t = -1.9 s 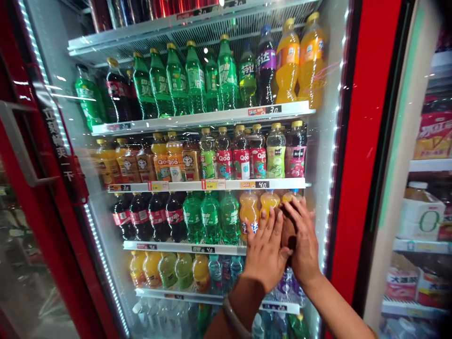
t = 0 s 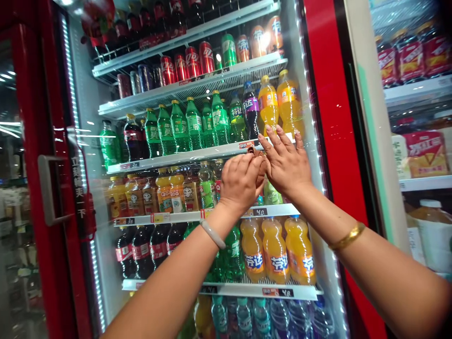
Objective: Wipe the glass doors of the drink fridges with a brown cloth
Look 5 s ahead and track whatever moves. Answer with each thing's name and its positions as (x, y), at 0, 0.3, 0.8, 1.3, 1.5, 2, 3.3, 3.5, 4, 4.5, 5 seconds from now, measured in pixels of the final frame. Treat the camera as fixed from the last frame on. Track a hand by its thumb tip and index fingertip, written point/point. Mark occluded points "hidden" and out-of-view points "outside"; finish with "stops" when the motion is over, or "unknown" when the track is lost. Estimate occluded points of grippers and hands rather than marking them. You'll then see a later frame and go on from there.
brown cloth: (256, 157) (254, 141) (267, 135) (275, 132) (285, 144) (287, 145) (277, 155) (252, 141) (251, 150) (246, 143) (224, 151)
left hand: (263, 176)/(261, 157) (263, 153)/(257, 136) (274, 147)/(269, 130) (281, 142)/(274, 128) (298, 160)/(291, 148) (296, 161)/(291, 146) (278, 171)/(282, 163) (257, 153)/(253, 140) (255, 157)/(254, 149) (245, 148)/(246, 144) (225, 161)/(226, 153)
right hand: (262, 158)/(258, 135) (268, 156)/(261, 135) (288, 149)/(287, 124) (291, 146)/(289, 124) (292, 148)/(289, 124) (293, 148)/(290, 126) (293, 149)/(290, 126) (293, 150)/(290, 125) (293, 150)/(290, 124) (291, 149)/(288, 127) (249, 157)/(254, 127)

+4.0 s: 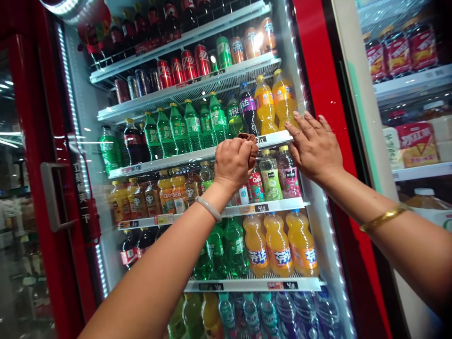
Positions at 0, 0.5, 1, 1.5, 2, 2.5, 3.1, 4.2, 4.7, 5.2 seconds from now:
brown cloth: (249, 148) (244, 142) (223, 150) (221, 160) (228, 167) (181, 157) (183, 164) (182, 177) (152, 176) (144, 177)
left hand: (254, 155)/(253, 147) (244, 147)/(244, 142) (225, 160)/(225, 152) (223, 172)/(224, 162) (233, 180)/(231, 166) (187, 163)/(180, 156) (188, 171)/(184, 161) (184, 188)/(184, 176) (159, 178)/(150, 174) (149, 180)/(140, 173)
right hand: (290, 145)/(285, 121) (287, 145)/(284, 124) (248, 154)/(252, 125) (238, 170)/(224, 149) (237, 171)/(228, 155) (237, 171)/(230, 155) (197, 177)/(191, 156) (197, 180)/(189, 159) (196, 181)/(188, 159) (190, 184)/(187, 161)

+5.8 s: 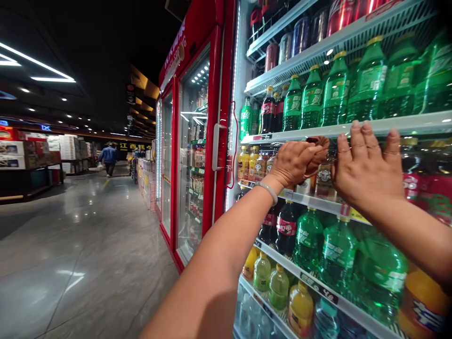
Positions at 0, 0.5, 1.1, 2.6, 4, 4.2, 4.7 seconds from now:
brown cloth: (317, 153) (309, 163) (296, 168) (282, 177) (279, 183) (277, 187) (285, 189)
left hand: (317, 165)/(319, 150) (314, 171)/(309, 155) (303, 177)/(295, 164) (289, 182)/(280, 172) (282, 185)/(276, 176) (282, 193)/(278, 182) (291, 194)/(286, 186)
right hand: (337, 161)/(341, 134) (318, 175)/(315, 148) (317, 177)/(313, 150) (302, 181)/(298, 155) (291, 187)/(284, 165) (292, 186)/(285, 164) (344, 199)/(325, 178)

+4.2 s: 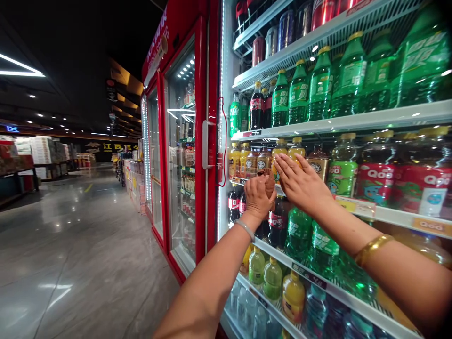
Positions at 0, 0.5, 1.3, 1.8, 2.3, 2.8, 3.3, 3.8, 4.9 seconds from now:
brown cloth: (268, 184) (276, 185) (365, 208) (384, 187) (424, 196) (425, 188) outside hidden hidden
left hand: (273, 189)/(269, 178) (282, 190)/(277, 182) (370, 221)/(372, 199) (396, 198)/(392, 180) (431, 206)/(434, 186) (434, 200)/(436, 179) outside unknown
right hand: (282, 182)/(275, 161) (331, 192)/(313, 173) (400, 211)/(380, 183) outside outside outside outside unknown

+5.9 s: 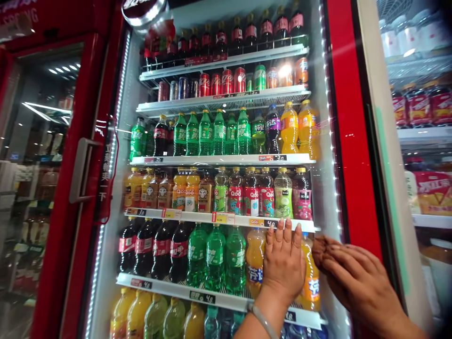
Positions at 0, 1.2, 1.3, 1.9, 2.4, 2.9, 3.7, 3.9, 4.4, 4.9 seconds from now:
brown cloth: (324, 251) (324, 250) (324, 250) (311, 248) (319, 247) (323, 263) (305, 286) (313, 273) (288, 284) (276, 287)
left hand: (302, 251)/(300, 226) (302, 260)/(303, 234) (301, 259)/(302, 233) (298, 265)/(299, 241) (299, 269)/(299, 244) (299, 272)/(299, 246) (288, 287)/(291, 260) (269, 273)/(272, 248) (266, 272)/(267, 248) (257, 275)/(260, 250)

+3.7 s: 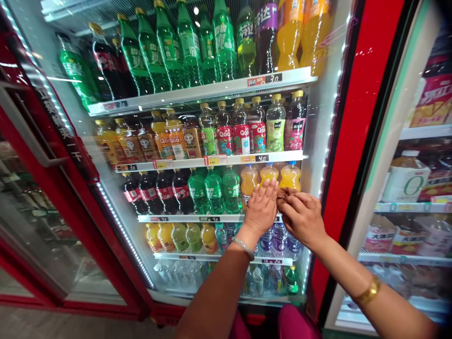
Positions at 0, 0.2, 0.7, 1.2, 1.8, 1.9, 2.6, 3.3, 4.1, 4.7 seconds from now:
brown cloth: (286, 199) (294, 189) (273, 200) (263, 203) (243, 204) (247, 202) (240, 171) (241, 201) (270, 215) (279, 214)
left hand: (273, 202)/(277, 184) (258, 196)/(260, 177) (255, 196)/(256, 178) (248, 198)/(250, 180) (231, 192)/(227, 174) (231, 192)/(227, 174) (230, 192)/(227, 175) (230, 192)/(226, 175) (230, 194)/(226, 177) (234, 209)/(228, 193)
right hand: (283, 206)/(281, 204) (291, 195)/(289, 193) (272, 206)/(270, 207) (265, 211)/(261, 212) (245, 212)/(242, 213) (247, 210)/(245, 209) (236, 188)/(235, 184) (241, 214)/(237, 211) (268, 226)/(261, 221) (281, 228)/(271, 221)

